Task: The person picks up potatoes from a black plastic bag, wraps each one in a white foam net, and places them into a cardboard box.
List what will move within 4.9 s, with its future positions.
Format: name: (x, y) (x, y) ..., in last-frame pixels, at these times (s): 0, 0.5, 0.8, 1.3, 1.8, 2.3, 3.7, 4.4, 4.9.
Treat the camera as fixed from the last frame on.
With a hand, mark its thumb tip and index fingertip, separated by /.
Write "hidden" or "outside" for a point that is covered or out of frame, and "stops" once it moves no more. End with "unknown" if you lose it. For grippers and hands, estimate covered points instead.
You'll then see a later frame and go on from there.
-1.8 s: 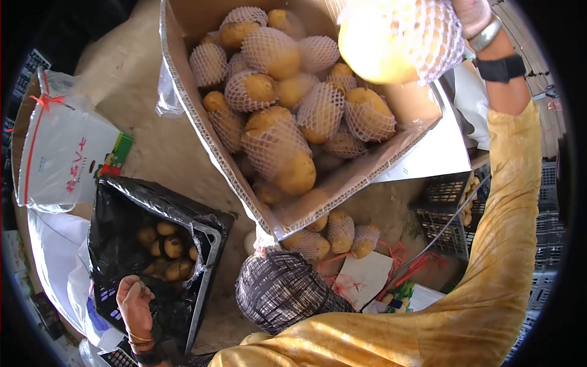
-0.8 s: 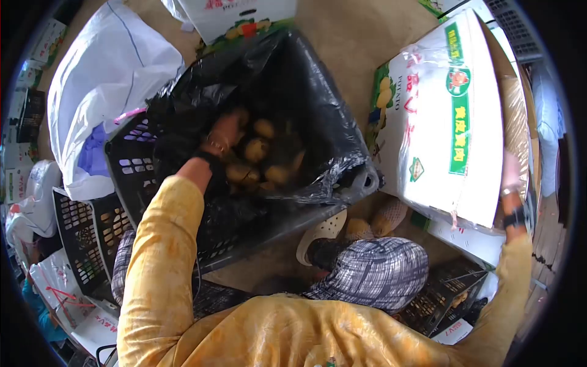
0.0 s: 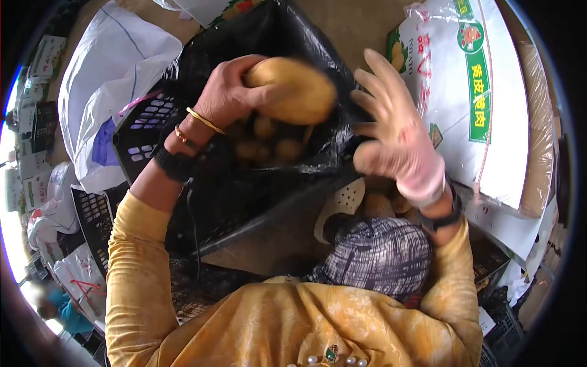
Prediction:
black plastic crate: (243, 133) (243, 133) (243, 133) (236, 140) (229, 129) (236, 126) stops
black plastic bag: (261, 110) (261, 110) (261, 110) (243, 126) (241, 120) (257, 108) stops
speckled yellow potato: (290, 91) (397, 95) (361, 98) (338, 114) (336, 115) (347, 122) (467, 194) outside (310, 366)
left hand: (276, 88)/(274, 61) (318, 134)/(317, 121) (298, 123)/(287, 106) (165, 169)/(164, 147) (155, 186)/(160, 179) (115, 145)/(108, 136) (225, 140)/(223, 103) (170, 126)/(165, 121) (225, 340)/(248, 327)
right hand: (359, 152)/(359, 74) (433, 102)/(377, 76) (406, 97)/(358, 82) (378, 108)/(345, 96) (371, 122)/(339, 92) (378, 112)/(346, 99) (502, 233)/(479, 139) outside/(448, 326) outside/(332, 356)

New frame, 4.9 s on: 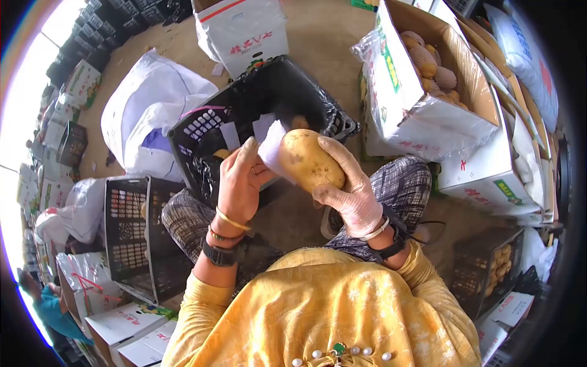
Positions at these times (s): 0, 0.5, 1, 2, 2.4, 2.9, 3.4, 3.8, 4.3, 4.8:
speckled yellow potato: (311, 161) (308, 158) (326, 150) (436, 49) hidden hidden hidden hidden hidden hidden
white foam net: (272, 147) (271, 153) (317, 167) (435, 47) hidden hidden hidden hidden hidden hidden
oval yellow potato: hidden hidden hidden (300, 125) (300, 125) (300, 125) (292, 102) (320, 74) (331, 61) (369, 90)
white foam net: hidden hidden hidden hidden hidden hidden hidden hidden (300, 69) (365, 100)
left hand: (258, 151)/(273, 146) (253, 145)/(269, 147) (305, 178)/(309, 168) (263, 115)/(264, 112) (251, 146)/(251, 146) (286, 131)/(283, 127) (305, 112)/(294, 98) (268, 120)/(257, 116) (301, 72)/(300, 67) (351, 118)/(362, 104)
right hand: (315, 195)/(321, 143) (318, 190)/(319, 141) (317, 180)/(331, 134) (437, 54)/(438, 45) (448, 40)/(446, 29) (322, 113)/(313, 107) (313, 99)/(310, 98) (335, 72)/(315, 71) (344, 67)/(335, 51) (359, 131)/(372, 72)

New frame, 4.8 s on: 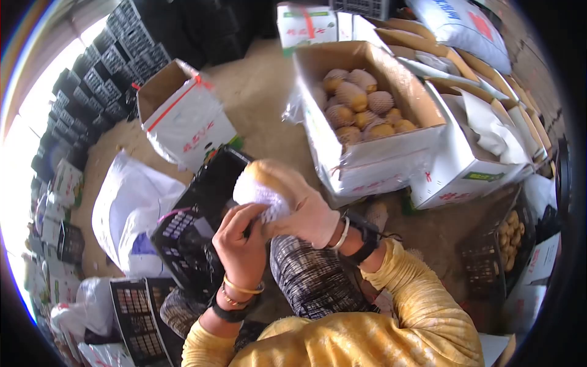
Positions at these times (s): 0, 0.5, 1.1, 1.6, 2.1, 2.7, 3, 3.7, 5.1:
black plastic bag: (216, 211) (216, 211) (216, 211) (216, 211) (228, 236) (234, 223) stops
oval yellow potato: (264, 188) (284, 211) hidden hidden hidden hidden hidden hidden hidden
white foam net: (263, 199) (292, 212) hidden hidden hidden hidden hidden hidden hidden
long yellow potato: hidden hidden hidden (238, 253) (238, 253) (240, 260) (251, 202) (275, 190) hidden
white foam net: hidden hidden hidden hidden hidden hidden hidden (234, 204) (172, 217)
left hand: (256, 219)/(260, 206) (274, 194)/(282, 190) (215, 207)/(217, 206) (226, 265)/(225, 251) (194, 309)/(188, 301) (232, 262)/(229, 247) (234, 207)/(223, 182) (228, 204)/(227, 202) (164, 237)/(163, 216)
right hand: (264, 229)/(267, 166) (327, 201)/(288, 154) (313, 81)/(308, 70) (250, 177)/(223, 161) (262, 244)/(262, 238) (266, 197)/(258, 190) (232, 178)/(229, 190) (274, 201)/(266, 158) (475, 185)/(452, 154)

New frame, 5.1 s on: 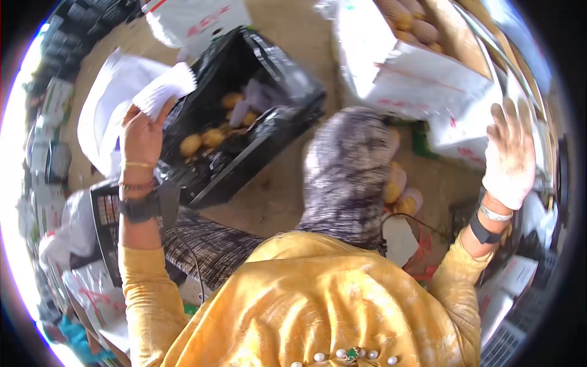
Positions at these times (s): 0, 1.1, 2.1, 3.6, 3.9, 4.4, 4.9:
black plastic bag: (238, 115) (238, 115) (238, 115) (237, 144) (248, 147) (254, 137) (254, 137)
white foam net: (165, 91) (156, 114) outside hidden hidden hidden hidden
knobbly yellow potato: hidden (187, 100) outside hidden hidden hidden hidden
left hand: (150, 117)/(153, 90) (149, 129)/(147, 116) (305, 76)/(314, 71) (199, 181)/(202, 177) (184, 201)/(191, 204) (133, 164)/(134, 160) (225, 83)/(223, 82)
right hand: (527, 148)/(514, 106) (181, 108)/(188, 92) (451, 12)/outside (234, 135)/(232, 132) (241, 134)/(235, 135) (269, 126)/(261, 120) (256, 38)/(243, 49)

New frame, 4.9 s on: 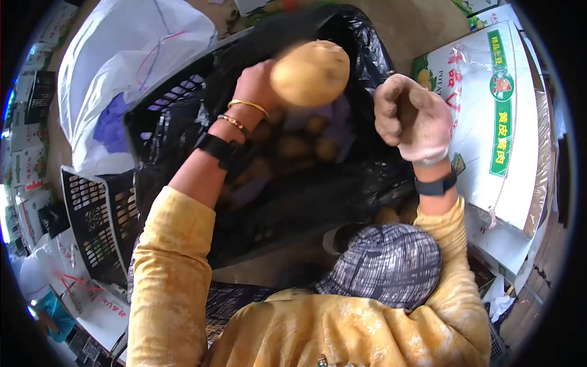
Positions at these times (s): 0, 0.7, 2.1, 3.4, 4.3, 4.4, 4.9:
white foam net: hidden (253, 129) (497, 323) hidden hidden hidden hidden
long yellow potato: hidden (285, 101) (285, 101) (285, 101) (398, 131) (381, 127) (397, 147)
white foam net: hidden hidden hidden hidden (299, 98) (306, 96) (446, 208)
left hand: (282, 81)/(278, 76) (259, 125)/(257, 117) (463, 333)/(493, 326) (269, 120)/(274, 110) (313, 109)/(302, 99) (312, 107)/(301, 97) (433, 243)/(449, 204)
right hand: (421, 92)/(381, 88) (302, 73)/(308, 71) (462, 347)/(530, 294) (489, 270)/(494, 262) (463, 151)/(415, 109) (456, 166)/(427, 104) (458, 331)/(515, 237)

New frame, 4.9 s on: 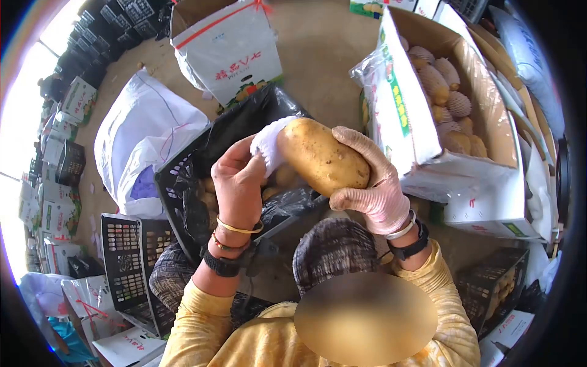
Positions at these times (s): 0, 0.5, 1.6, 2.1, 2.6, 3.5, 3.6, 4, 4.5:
long yellow potato: (323, 157) (334, 194) hidden hidden hidden hidden hidden hidden hidden
white foam net: (271, 144) (367, 254) hidden hidden hidden hidden hidden hidden hidden
oval yellow potato: hidden hidden hidden hidden hidden (333, 251) (319, 251) (257, 279) (251, 270)
white foam net: hidden hidden hidden hidden hidden (282, 206) (273, 215) (225, 244) (225, 251)
left hand: (262, 156)/(267, 141) (338, 246)/(350, 249) (244, 179)/(246, 178) (238, 185)/(235, 180) (240, 189)/(238, 182) (270, 225)/(248, 201) (269, 241)/(253, 219) (204, 241)/(219, 229) (203, 256)/(218, 241)
right hand: (329, 211)/(337, 132) (376, 266)/(409, 193) (426, 81)/(430, 72) (411, 113)/(397, 94) (327, 167)/(323, 162) (367, 270)/(341, 199) (339, 282)/(332, 204) (279, 307)/(267, 238) (276, 295)/(263, 234)

